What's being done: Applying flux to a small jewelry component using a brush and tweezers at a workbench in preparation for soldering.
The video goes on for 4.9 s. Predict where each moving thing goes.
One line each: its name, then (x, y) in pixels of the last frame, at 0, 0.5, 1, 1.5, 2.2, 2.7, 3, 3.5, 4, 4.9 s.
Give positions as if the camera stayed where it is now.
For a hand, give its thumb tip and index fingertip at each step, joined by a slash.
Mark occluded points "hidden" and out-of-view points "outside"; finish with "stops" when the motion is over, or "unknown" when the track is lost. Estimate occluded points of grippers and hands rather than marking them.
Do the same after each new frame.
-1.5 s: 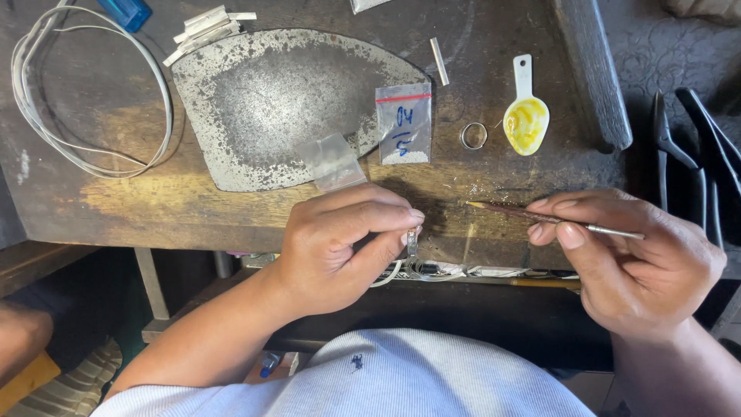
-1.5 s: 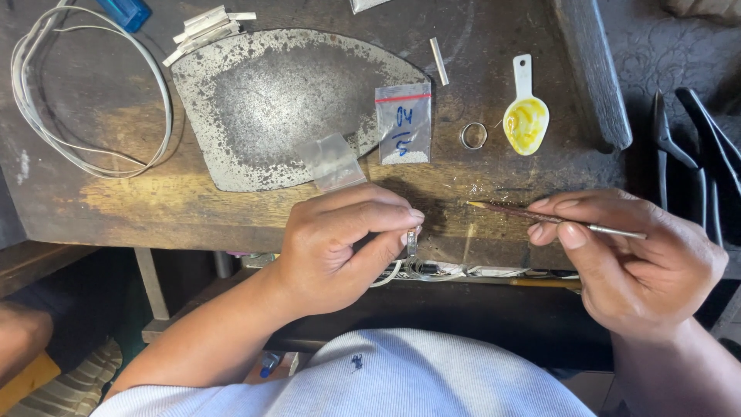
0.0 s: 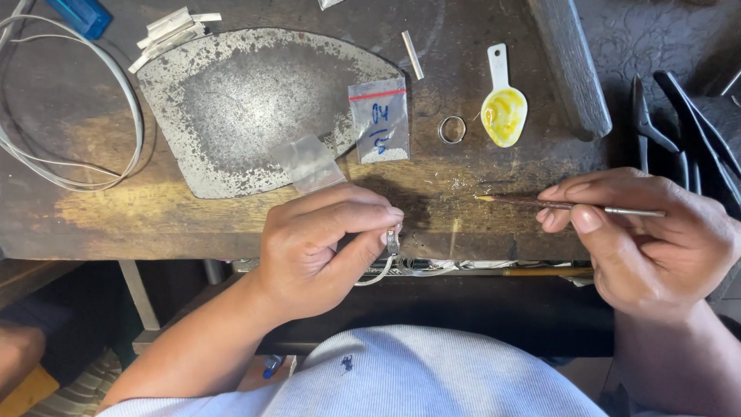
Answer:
thin red-brown flux brush: (567, 205) (575, 202) (566, 205) (578, 203) (574, 207) (575, 212) (553, 251) (516, 266) (505, 259) (495, 245)
small silver jewelry piece: (393, 242) (392, 242) (393, 240) (393, 241) (392, 243) (395, 244) (388, 268) (399, 261) (396, 248) (399, 250)
left hand: (386, 221)/(396, 218) (386, 222)/(396, 218) (387, 221)/(398, 218) (386, 221)/(396, 219) (386, 223)/(396, 219) (385, 224)/(398, 221) (382, 252)/(393, 251) (391, 253)/(403, 240) (389, 239)/(398, 230) (392, 241)/(399, 233)
right hand: (579, 200)/(564, 206) (584, 196)/(564, 211) (574, 199)/(566, 201) (588, 197)/(570, 207) (582, 202)/(559, 214) (592, 215)/(586, 197) (583, 259)/(566, 238) (543, 265)/(520, 255) (538, 264)/(514, 250) (519, 255)/(502, 231)

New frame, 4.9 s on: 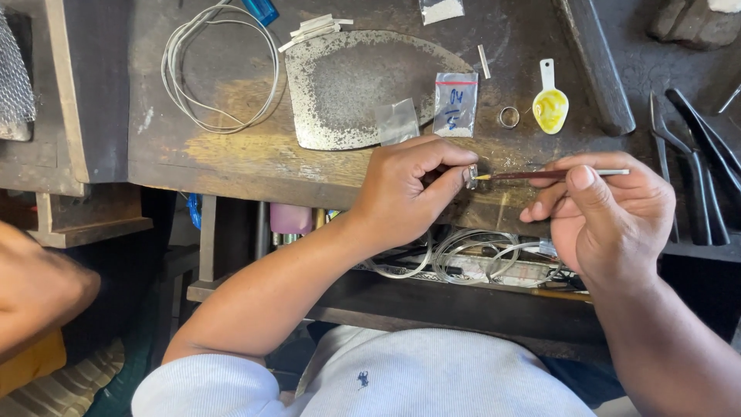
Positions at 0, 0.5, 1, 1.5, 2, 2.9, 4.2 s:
thin red-brown flux brush: (551, 175) (551, 178) (551, 180) (551, 181) (552, 181) (551, 182) (569, 179)
small silver jewelry piece: (471, 177) (471, 178) (470, 178) (471, 178) (471, 179) (470, 179) (486, 169)
right hand: (573, 174)/(555, 169) (570, 181)/(557, 170) (569, 192)/(560, 168) (567, 191)/(561, 170) (567, 192)/(561, 168) (563, 197)/(557, 170) (589, 180)/(578, 169)

